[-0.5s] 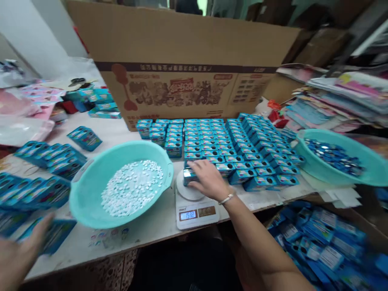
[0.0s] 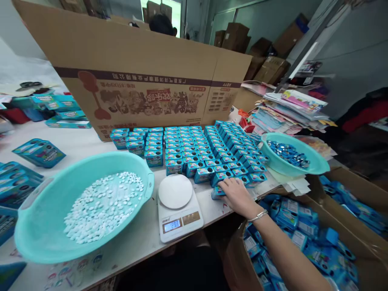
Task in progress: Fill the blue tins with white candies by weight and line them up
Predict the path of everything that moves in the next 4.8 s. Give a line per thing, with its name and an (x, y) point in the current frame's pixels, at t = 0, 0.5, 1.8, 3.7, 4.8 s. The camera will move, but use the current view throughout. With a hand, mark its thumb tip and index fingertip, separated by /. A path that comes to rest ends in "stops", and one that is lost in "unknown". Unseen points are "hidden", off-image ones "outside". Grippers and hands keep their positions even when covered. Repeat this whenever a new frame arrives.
blue candy tin: outside outside outside (8, 279) outside
handful of white candies: hidden hidden (80, 232) (180, 168) (193, 165)
right hand: (223, 194)/(219, 188) (225, 193)/(226, 179) (68, 244)/(80, 237) (177, 152)/(177, 163) (195, 147)/(193, 157)

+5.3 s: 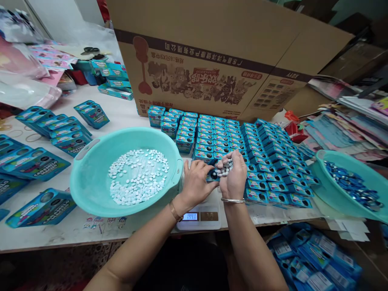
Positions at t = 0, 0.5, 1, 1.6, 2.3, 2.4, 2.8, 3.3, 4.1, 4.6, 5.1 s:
blue candy tin: (213, 173) (211, 175) (212, 174) (211, 175) (207, 179) (208, 180) (210, 179) (209, 179) (208, 182) stops
handful of white candies: (224, 167) (226, 164) (225, 164) (235, 162) (261, 186) (263, 190) (259, 193) (259, 193) (258, 194) (266, 196) (269, 204)
left hand: (216, 181)/(215, 171) (216, 181)/(213, 172) (218, 182)/(212, 170) (220, 185)/(213, 168) (202, 183)/(204, 170) (202, 183)/(205, 171) (197, 183)/(215, 175) (201, 182)/(211, 182) (206, 178)/(211, 180) (137, 159)/(132, 165) (198, 193)/(196, 164)
right hand: (235, 148)/(230, 158) (233, 148)/(227, 159) (235, 148)/(227, 161) (243, 147)/(235, 160) (267, 170)/(263, 183) (268, 174)/(263, 185) (265, 178)/(259, 189) (266, 179)/(258, 189) (263, 180)/(260, 190) (270, 182)/(268, 191) (273, 190)/(271, 197)

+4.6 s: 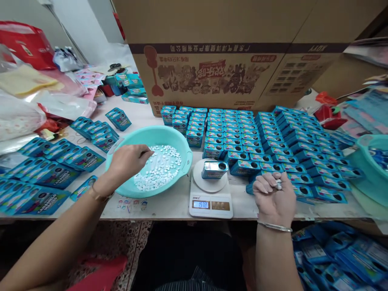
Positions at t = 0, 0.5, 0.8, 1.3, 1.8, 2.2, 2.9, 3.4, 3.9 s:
blue candy tin: (214, 171) (214, 171) (218, 170) (159, 149) (141, 161) (147, 151) (215, 170) stops
handful of white candies: (278, 184) (281, 192) (278, 193) (275, 191) (278, 190) (279, 192) (299, 201) (304, 205) (330, 235)
left hand: (151, 152)/(148, 157) (204, 179)/(201, 153) (214, 176)/(219, 160) (158, 155)/(161, 143) (138, 162)/(143, 156) (148, 154)/(150, 142) (212, 178)/(218, 150) (208, 173)/(206, 133) (211, 174)/(219, 144)
right hand: (282, 170)/(281, 180) (285, 177)/(284, 186) (282, 180)/(281, 187) (274, 177)/(275, 184) (274, 178)/(279, 184) (276, 179)/(281, 185) (301, 188)/(299, 196) (304, 190)/(306, 199) (328, 222)/(331, 228)

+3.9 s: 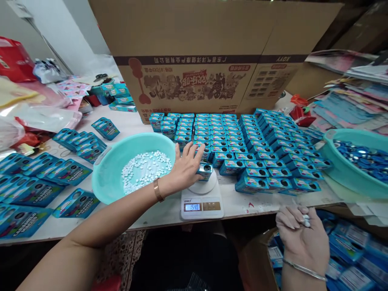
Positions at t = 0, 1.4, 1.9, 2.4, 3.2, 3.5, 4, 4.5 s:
blue candy tin: (203, 171) (265, 189) hidden hidden hidden hidden hidden hidden
blue candy tin: (76, 205) (76, 205) (76, 205) (39, 203) (205, 173) (199, 173) (202, 170) (208, 167)
handful of white candies: (306, 220) (267, 203) (250, 197) (232, 190) (247, 186) (236, 169) (224, 157) (215, 155)
left hand: (200, 175)/(205, 146) (257, 195)/(269, 179) (92, 188)/(49, 179) (54, 202)/(44, 193) (206, 177)/(204, 154) (200, 176)/(184, 147) (210, 176)/(202, 152) (214, 174)/(212, 163)
right hand: (302, 209)/(307, 214) (275, 190)/(269, 201) unknown

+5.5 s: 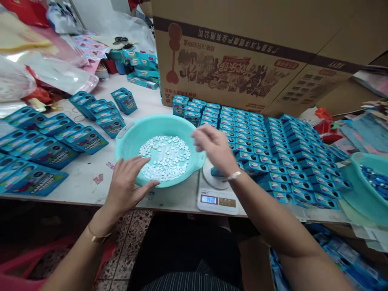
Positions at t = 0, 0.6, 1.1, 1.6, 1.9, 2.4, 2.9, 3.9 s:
blue candy tin: (218, 172) (218, 172) (218, 172) (218, 172) (218, 172) (218, 172) (218, 172) (231, 167)
blue candy tin: (92, 140) (92, 140) (92, 140) (87, 137) (89, 143) (96, 176) (94, 179) (94, 179)
handful of white candies: hidden hidden (138, 168) (160, 157) (160, 156) (262, 153) (257, 155) (274, 158)
left hand: (158, 179)/(152, 162) (138, 194)/(133, 186) (110, 176)/(81, 146) (95, 141)/(98, 131) (92, 143)/(90, 134) (101, 166)/(97, 157) unknown
right hand: (192, 134)/(191, 140) (155, 159)/(164, 152) (129, 160)/(134, 163) (160, 148)/(156, 145) (162, 140)/(159, 144) (276, 135)/(267, 143) (277, 135)/(260, 145) (282, 144)/(279, 149)

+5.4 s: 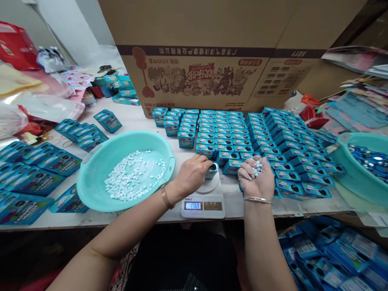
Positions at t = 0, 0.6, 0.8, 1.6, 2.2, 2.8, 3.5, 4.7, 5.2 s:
blue candy tin: (210, 171) (204, 171) (204, 171) (204, 171) hidden hidden (207, 168) (156, 120) (153, 120)
handful of white candies: (256, 168) (256, 169) (260, 169) (258, 172) (228, 162) (238, 168) (251, 176) hidden hidden
left hand: (206, 166)/(211, 167) (202, 156)/(209, 155) (154, 147)/(160, 145) (147, 161)/(148, 159) (222, 160)/(223, 158) (231, 164)/(229, 167) (204, 170)/(210, 154) (153, 123)/(158, 118) (139, 121)/(136, 105)
right hand: (262, 152)/(259, 159) (260, 154)/(258, 161) (265, 154)/(262, 161) (263, 156)/(260, 162) (232, 146)/(227, 151) unknown

